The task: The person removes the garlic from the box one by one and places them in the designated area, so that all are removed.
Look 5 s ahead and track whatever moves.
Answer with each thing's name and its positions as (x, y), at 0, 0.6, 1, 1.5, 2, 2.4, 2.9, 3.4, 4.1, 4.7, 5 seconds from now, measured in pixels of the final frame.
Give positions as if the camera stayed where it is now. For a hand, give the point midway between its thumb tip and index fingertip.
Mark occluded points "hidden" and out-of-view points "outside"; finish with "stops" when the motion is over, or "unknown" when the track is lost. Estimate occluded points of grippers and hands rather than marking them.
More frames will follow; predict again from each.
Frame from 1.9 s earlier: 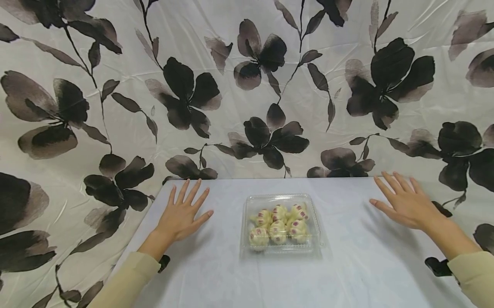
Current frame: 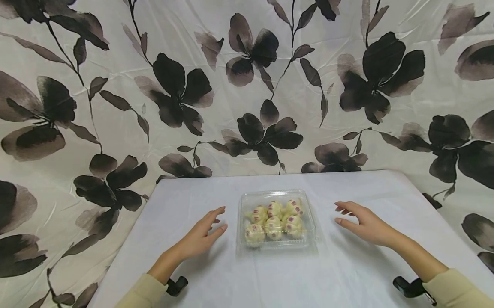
left hand: (221, 215) (226, 227) (231, 234) (233, 241) stops
right hand: (326, 210) (316, 223) (314, 231) (311, 239) (311, 240) (311, 241) (311, 241) (310, 241) stops

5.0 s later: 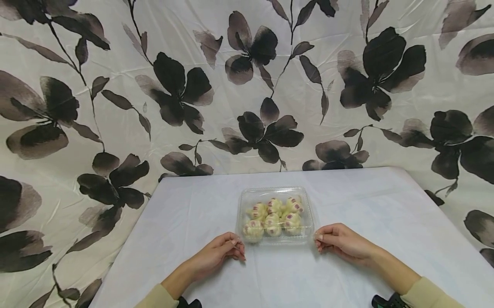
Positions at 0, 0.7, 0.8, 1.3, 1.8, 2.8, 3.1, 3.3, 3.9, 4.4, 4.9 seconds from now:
left hand: (234, 241) (236, 240) (235, 240) (235, 241) (235, 244) (231, 234) (230, 225) (232, 222) (239, 219) (242, 218) (243, 219)
right hand: (306, 239) (306, 239) (306, 239) (306, 238) (308, 240) (312, 229) (310, 216) (306, 213) (292, 220) (286, 224) (282, 228)

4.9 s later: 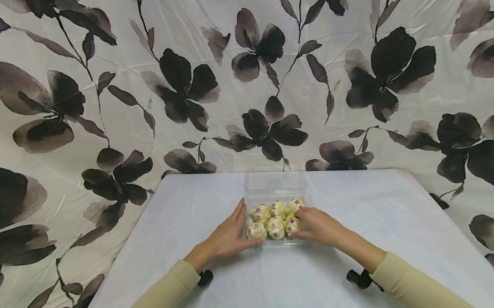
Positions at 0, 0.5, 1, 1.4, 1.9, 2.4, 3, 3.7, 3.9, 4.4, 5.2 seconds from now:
purple-streaked garlic bulb: (294, 226) (293, 225) (295, 227) (297, 227) (304, 223) (306, 215) (312, 207) (319, 199) (320, 198) (326, 195) (327, 186)
right hand: (285, 228) (286, 229) (288, 229) (288, 228) (295, 223) (295, 213) (302, 202) (312, 194) (314, 193) (319, 191) (322, 180)

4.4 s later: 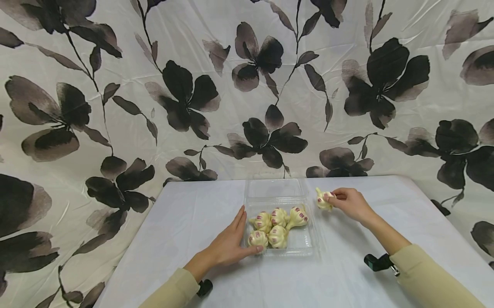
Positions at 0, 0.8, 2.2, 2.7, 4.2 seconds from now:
purple-streaked garlic bulb: (325, 200) (326, 192) (323, 189) stops
right hand: (318, 196) (321, 185) (320, 184) (321, 184) (324, 192)

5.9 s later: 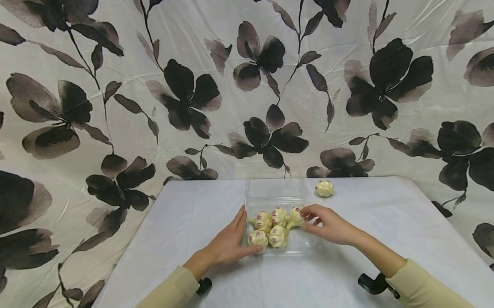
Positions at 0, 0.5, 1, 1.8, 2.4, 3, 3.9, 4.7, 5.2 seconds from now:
purple-streaked garlic bulb: (278, 237) (278, 237) (278, 237) (278, 238) (278, 238) (278, 238) (279, 238) (286, 233) (293, 226)
right hand: (293, 220) (282, 228) (275, 232) (271, 234) (271, 235) (270, 235) (270, 234) (278, 229) (285, 223)

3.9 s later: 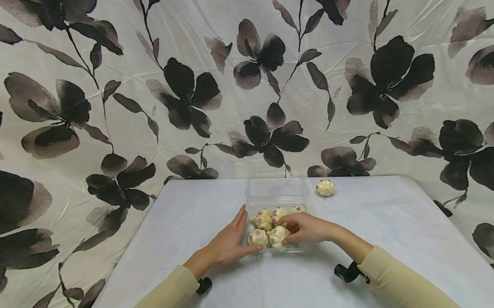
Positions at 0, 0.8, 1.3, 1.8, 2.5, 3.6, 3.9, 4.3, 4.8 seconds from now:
purple-streaked garlic bulb: (279, 237) (287, 232) (294, 225) (303, 219) (313, 214) (330, 202) (335, 197) (343, 191) (347, 185)
right hand: (271, 233) (278, 228) (285, 222) (293, 217) (304, 214) (322, 201) (327, 195) (335, 188) (338, 182)

